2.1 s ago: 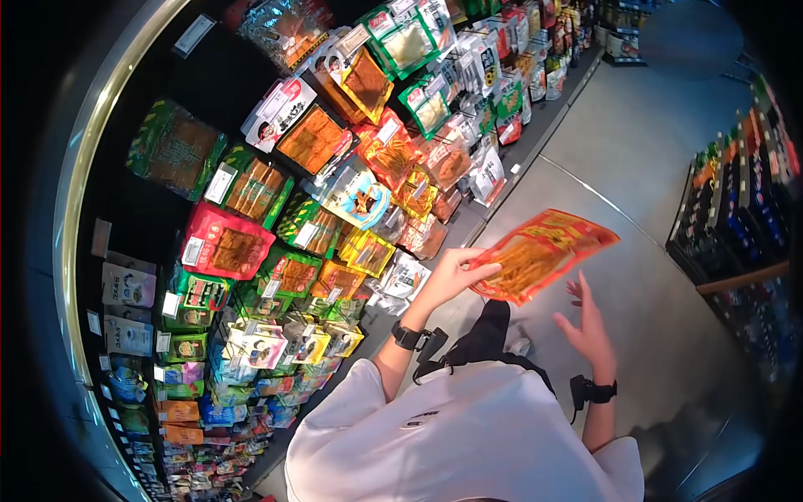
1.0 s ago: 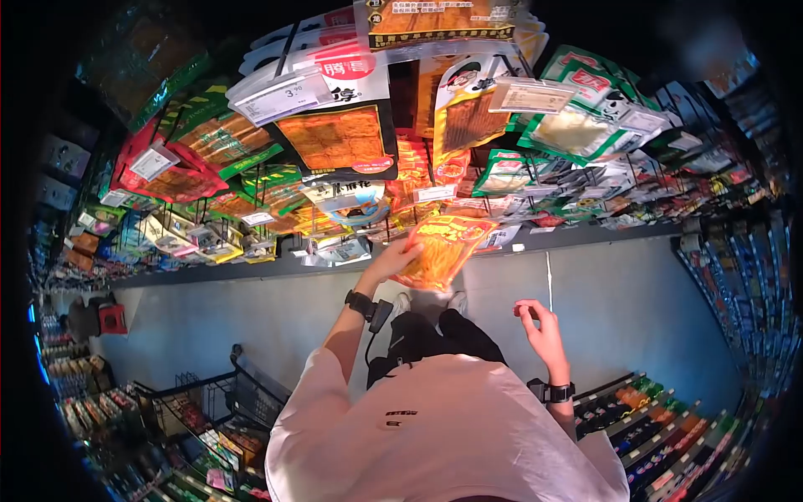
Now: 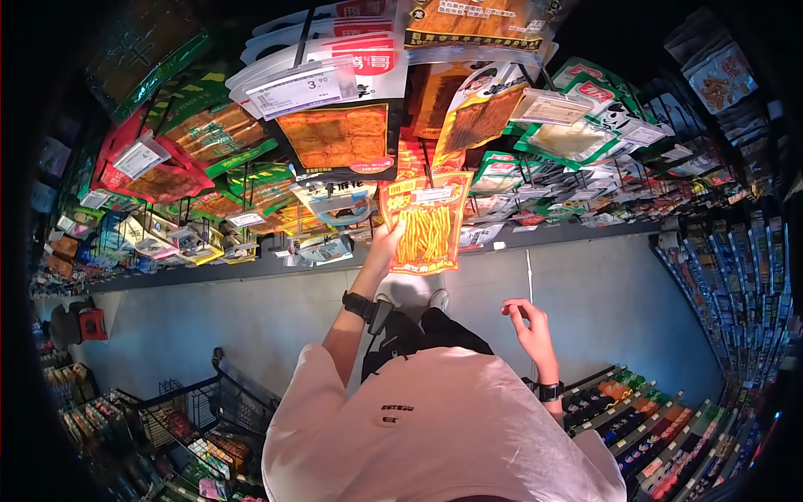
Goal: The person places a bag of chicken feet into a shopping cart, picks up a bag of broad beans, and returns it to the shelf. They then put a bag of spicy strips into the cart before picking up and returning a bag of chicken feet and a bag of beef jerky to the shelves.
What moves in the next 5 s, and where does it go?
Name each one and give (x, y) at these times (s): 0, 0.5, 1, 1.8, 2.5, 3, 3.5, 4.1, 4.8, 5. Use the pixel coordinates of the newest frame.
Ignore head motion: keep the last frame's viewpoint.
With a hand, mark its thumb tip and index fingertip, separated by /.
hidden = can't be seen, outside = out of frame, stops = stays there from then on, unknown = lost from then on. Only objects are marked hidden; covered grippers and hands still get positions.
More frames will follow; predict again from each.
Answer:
red-orange bag of spicy strips: (425, 223) (418, 218) (413, 204) (410, 194) stops
left hand: (402, 221)/(409, 214) (397, 204)/(404, 198) (398, 203)/(400, 197) (290, 257)/(301, 254) (182, 334)/(189, 325) (326, 407)/(328, 406) (403, 428)/(408, 421) (385, 446)/(389, 441) (375, 454)/(380, 450) (376, 453)/(381, 449)
right hand: (513, 307)/(507, 305) (505, 311)/(501, 308) (498, 313)/(492, 310) (472, 311)/(467, 310) (449, 308)/(444, 306) (465, 316)/(459, 316) (417, 333)/(414, 332) (341, 382)/(344, 379) (330, 396)/(332, 394) (329, 394)/(331, 393)

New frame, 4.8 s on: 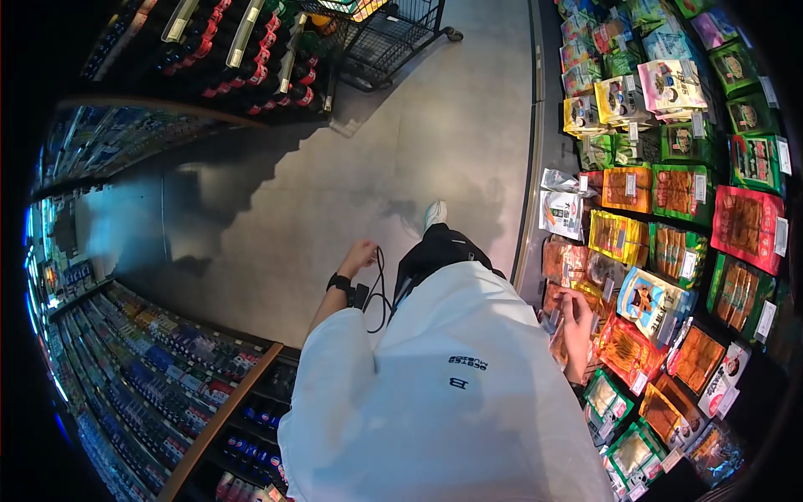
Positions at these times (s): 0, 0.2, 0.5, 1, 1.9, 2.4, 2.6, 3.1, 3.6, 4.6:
left hand: (375, 243)/(378, 248) (375, 244)/(378, 249) (377, 243)/(379, 249) (376, 244)/(379, 250) (374, 245)/(377, 251) (364, 234)/(367, 242) (357, 224)/(359, 232) (343, 115)/(344, 115) (413, 119)/(405, 126) (341, 93)/(342, 100)
right hand: (567, 295)/(560, 292) (568, 294)/(561, 290) (568, 295)/(561, 290) (567, 298)/(561, 292) (564, 293)/(557, 287) (558, 260)/(552, 256) (555, 242)/(548, 241) (569, 177)/(562, 177) (594, 74)/(588, 74) outside

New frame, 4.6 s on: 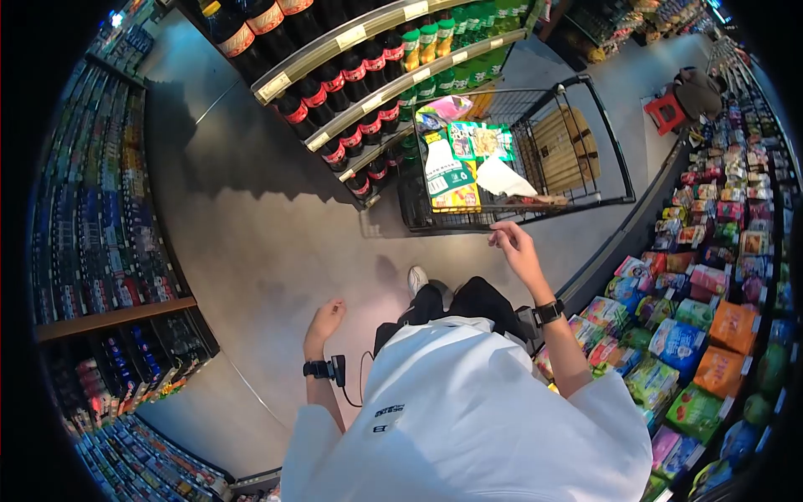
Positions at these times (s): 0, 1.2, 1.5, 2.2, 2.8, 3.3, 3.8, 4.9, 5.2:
green and brown bag of jerky: (445, 169) (440, 162) (453, 143) (322, 379) (252, 447) outside (216, 496) (181, 487) (186, 501)
left hand: (343, 306)/(343, 303) (443, 382)/(442, 382) (424, 380)/(420, 377) (371, 459)/(362, 454) (281, 485)/(282, 483) (271, 501)/(272, 501) outside (187, 499)/(189, 499) outside
right hand: (499, 232)/(492, 229) (451, 170)/(439, 160) (470, 140)/(465, 135) (359, 351)/(342, 348) (240, 403)/(240, 407) (219, 433)/(224, 432) (205, 480)/(197, 480) (172, 478)/(173, 476) (176, 491)/(177, 490)

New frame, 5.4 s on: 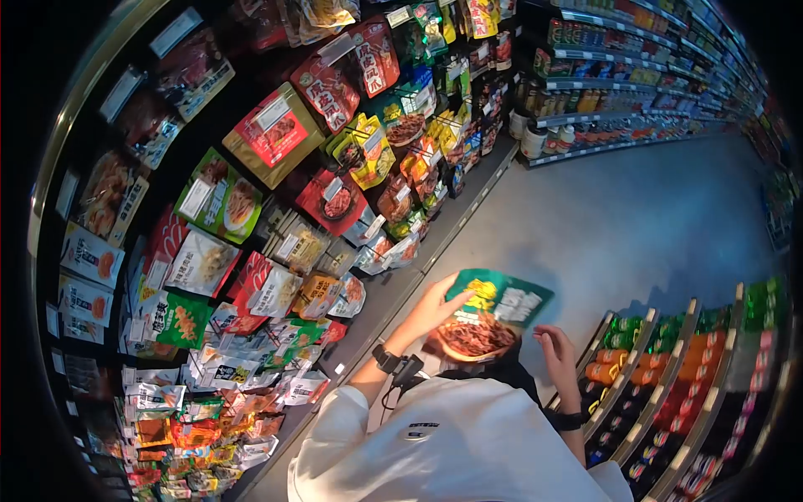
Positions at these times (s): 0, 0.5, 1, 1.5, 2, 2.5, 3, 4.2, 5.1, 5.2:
green and brown bag of jerky: (487, 316) (457, 166) (435, 133) (428, 121) (418, 119) (409, 114) (404, 112) hidden hidden hidden
left hand: (471, 292)/(469, 281) (440, 157)/(435, 153) (414, 127)/(411, 125) (412, 114)/(410, 117) (406, 116)/(405, 120) (401, 114)/(401, 119) (414, 140)/(411, 144) (449, 461)/(450, 457) outside outside
right hand: (545, 335)/(541, 330) (581, 189)/(573, 193) (537, 131)/(534, 136) (501, 109)/(499, 115) (495, 103)/(493, 109) (494, 105)/(492, 111) (488, 102)/(486, 106) (376, 347)/(382, 345) outside outside

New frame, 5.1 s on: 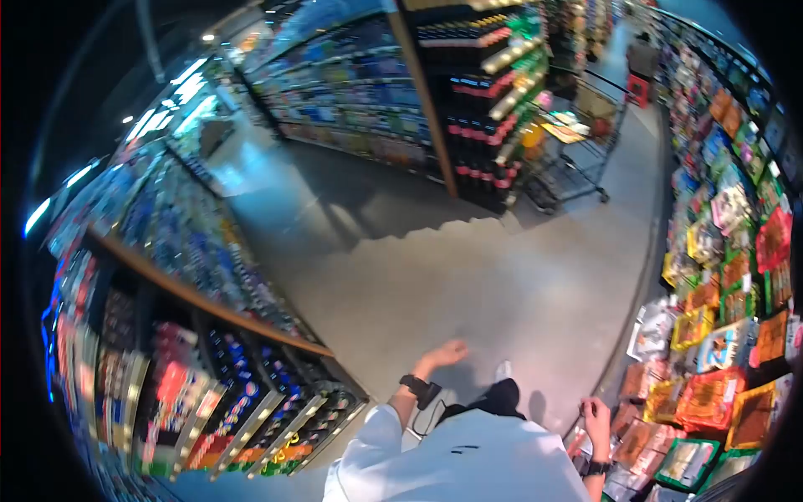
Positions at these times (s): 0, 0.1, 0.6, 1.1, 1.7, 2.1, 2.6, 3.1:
left hand: (467, 351)/(464, 350) (485, 324)/(482, 323) (574, 180)/(573, 187) (619, 52)/(618, 56) (583, 36)/(583, 36) (587, 31)/(587, 31) (581, 62)/(580, 62) (582, 71)/(581, 71)
right hand: (588, 401)/(583, 402) (604, 378)/(600, 380) (647, 279)/(642, 286) (648, 172)/(646, 177) (609, 107)/(608, 112) (577, 94)/(577, 98) (567, 123)/(553, 111) (563, 111)/(556, 111)

